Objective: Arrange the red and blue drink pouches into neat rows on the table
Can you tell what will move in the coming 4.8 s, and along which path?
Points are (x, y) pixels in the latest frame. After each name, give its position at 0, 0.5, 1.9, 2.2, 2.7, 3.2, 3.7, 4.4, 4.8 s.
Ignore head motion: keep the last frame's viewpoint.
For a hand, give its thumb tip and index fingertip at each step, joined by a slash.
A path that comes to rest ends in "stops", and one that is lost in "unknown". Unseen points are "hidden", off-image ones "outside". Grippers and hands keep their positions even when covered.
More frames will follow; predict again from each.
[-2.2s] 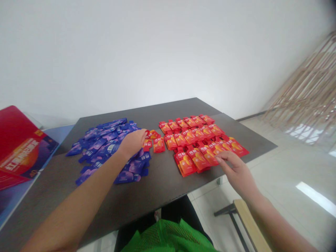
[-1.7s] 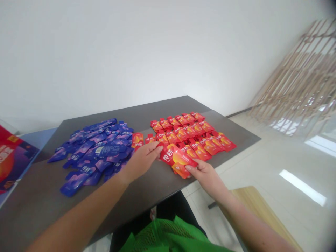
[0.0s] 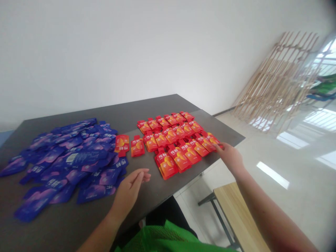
red drink pouch: (138, 146) (137, 147) (214, 140) stops
red drink pouch: (122, 143) (122, 143) (122, 143) (122, 143) (122, 145) (125, 137) (166, 175) (143, 119) (144, 126)
left hand: (143, 173)/(147, 171) (132, 155)/(138, 153) (147, 184)/(154, 177) (149, 186)/(156, 178) (122, 147)/(122, 142) (124, 144)/(126, 142) (159, 177)/(171, 174) (146, 121)/(147, 125) (146, 126)/(144, 130)
right hand: (215, 145)/(217, 147) (199, 155)/(197, 155) (217, 139)/(217, 139) (220, 138)/(221, 136) (213, 142)/(212, 143) (207, 148)/(205, 149) (175, 161)/(167, 163) (179, 146)/(177, 143) (187, 156)/(182, 156)

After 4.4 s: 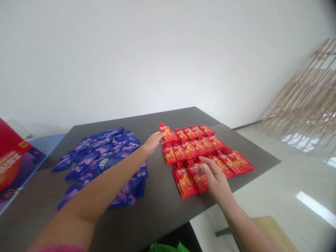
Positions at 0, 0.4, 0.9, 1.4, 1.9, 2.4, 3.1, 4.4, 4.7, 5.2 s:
red drink pouch: (166, 132) (164, 137) stops
pile of blue drink pouches: (102, 160) (102, 160) (102, 160) (104, 167) (101, 166) (96, 164) (100, 154) (88, 162) stops
blue drink pouch: hidden hidden hidden hidden hidden hidden hidden (75, 228) (63, 231) (62, 244)
blue drink pouch: hidden hidden hidden hidden hidden hidden hidden (111, 183) (102, 205) (86, 234)
left hand: (168, 134)/(168, 138) (166, 137)/(163, 141) (141, 141)/(143, 138) (117, 187)/(111, 170) (113, 194)/(108, 176) (99, 187)/(93, 173) (106, 172)/(98, 161) (92, 248)/(89, 218) (90, 241)/(89, 213) outside/(106, 233)
right hand: (203, 164)/(198, 160) (211, 176)/(204, 174) (193, 202)/(189, 197) (138, 201)/(143, 176) (118, 201)/(121, 177) (118, 195)/(123, 172) (115, 179)/(117, 162) (113, 204)/(115, 187) (117, 224)/(113, 211) (110, 235)/(104, 223)

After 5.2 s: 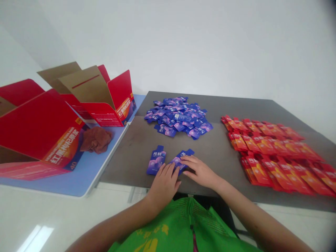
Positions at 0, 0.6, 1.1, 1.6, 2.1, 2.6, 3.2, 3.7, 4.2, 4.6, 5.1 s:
blue drink pouch: (180, 162) (165, 163) stops
blue drink pouch: hidden hidden (195, 133) (191, 148) (180, 166) stops
blue drink pouch: hidden hidden hidden hidden hidden (191, 131) (199, 141) (195, 166) stops
left hand: (179, 181)/(180, 169) (153, 173)/(155, 164) (158, 174)/(164, 165) (159, 174)/(165, 166) (156, 177)/(163, 168) (160, 159)/(167, 153) (149, 171)/(155, 163) (153, 172)/(159, 165) (154, 168)/(161, 161) (157, 168)/(164, 161) (161, 168)/(168, 161)
right hand: (184, 172)/(178, 163) (170, 175)/(165, 170) (193, 141)/(194, 132) (195, 156)/(196, 158) (176, 182)/(177, 173) (186, 138)/(186, 135) (207, 152)/(203, 145) (194, 179)/(192, 170) (203, 156)/(204, 153) (188, 135)/(189, 130) (206, 122)/(202, 125)

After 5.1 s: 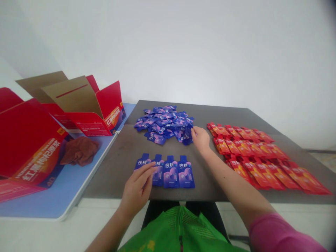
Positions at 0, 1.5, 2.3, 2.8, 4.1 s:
pile of blue drink pouches: (164, 124) (164, 124) (167, 123) (167, 120) (169, 119)
blue drink pouch: (189, 132) (200, 173) stops
blue drink pouch: hidden hidden hidden (158, 129) (148, 145)
left hand: (151, 177)/(158, 169) (176, 179)/(182, 175) (163, 141)/(161, 131) (160, 135)/(162, 133) (147, 141)/(153, 136)
right hand: (192, 129)/(190, 132) (203, 172)/(206, 173) (178, 143)/(180, 134) (182, 136)/(186, 129) (184, 143)/(185, 136)

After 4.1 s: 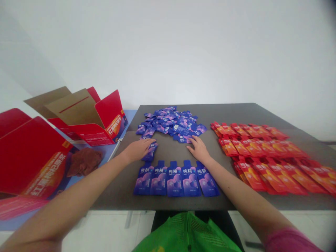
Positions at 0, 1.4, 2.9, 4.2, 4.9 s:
blue drink pouch: (183, 139) (163, 146) stops
blue drink pouch: hidden (168, 151) (186, 138) (188, 138) (172, 152)
left hand: (149, 148)/(155, 141) (165, 160)/(173, 156) (186, 145)/(189, 143) (189, 143)/(189, 141) (173, 154)/(168, 144)
right hand: (188, 146)/(188, 139) (190, 145)/(187, 146) (193, 141)/(192, 139) (188, 149)/(188, 154) (190, 146)/(191, 154)

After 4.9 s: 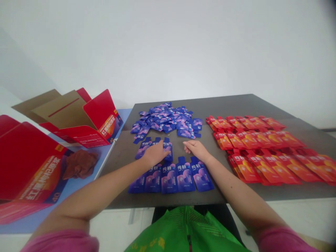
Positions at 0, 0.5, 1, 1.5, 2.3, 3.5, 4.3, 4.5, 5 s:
blue drink pouch: (185, 133) (185, 133) (185, 136) (181, 142) (179, 149) stops
blue drink pouch: hidden hidden hidden (184, 127) (185, 126) (191, 146) stops
left hand: (168, 151)/(163, 142) (170, 154)/(171, 148) (185, 150)/(184, 146) (182, 153)/(185, 148) (183, 133)/(186, 123) (180, 156)/(183, 152) (157, 130)/(159, 126) (144, 127)/(139, 125) (145, 132)/(141, 130)
right hand: (183, 142)/(185, 150) (186, 138)/(186, 145) (192, 135)/(191, 134) (187, 138)/(185, 136) (193, 133)/(191, 132) (195, 141)/(194, 146) (193, 137)/(195, 142) stops

